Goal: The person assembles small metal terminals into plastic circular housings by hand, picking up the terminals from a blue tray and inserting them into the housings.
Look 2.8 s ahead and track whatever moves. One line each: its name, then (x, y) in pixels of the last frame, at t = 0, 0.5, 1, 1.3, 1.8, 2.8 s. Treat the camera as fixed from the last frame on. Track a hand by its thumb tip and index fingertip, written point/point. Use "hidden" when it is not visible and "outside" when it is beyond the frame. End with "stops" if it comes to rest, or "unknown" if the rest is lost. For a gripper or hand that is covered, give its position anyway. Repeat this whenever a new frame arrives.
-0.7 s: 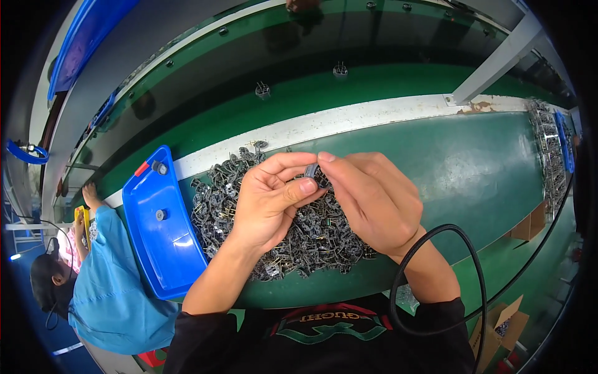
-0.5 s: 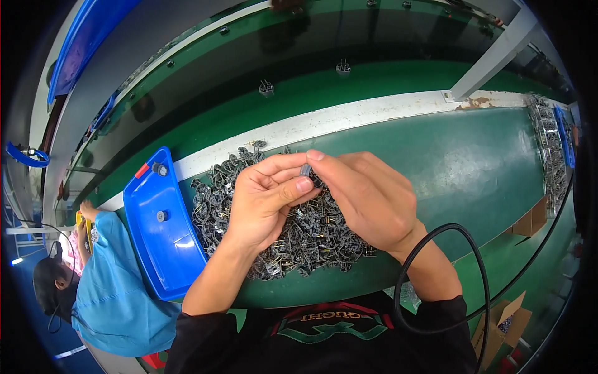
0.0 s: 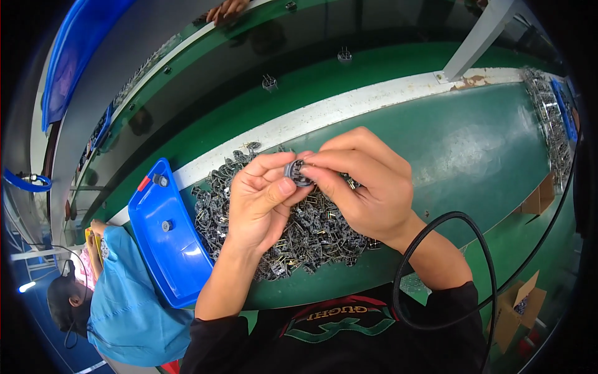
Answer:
grey round housing with metal pins: (299, 173) (297, 177) (226, 105) (231, 103) stops
left hand: (283, 180)/(284, 151) (287, 190)/(284, 152) (227, 104)/(226, 97) (218, 97)/(219, 97) (181, 61)/(182, 52) (270, 200)/(264, 153)
right hand: (312, 168)/(312, 145) (307, 171)/(308, 160) (334, 148)/(319, 139) (342, 164)/(329, 161) (332, 144)/(332, 140) (306, 175)/(306, 164)

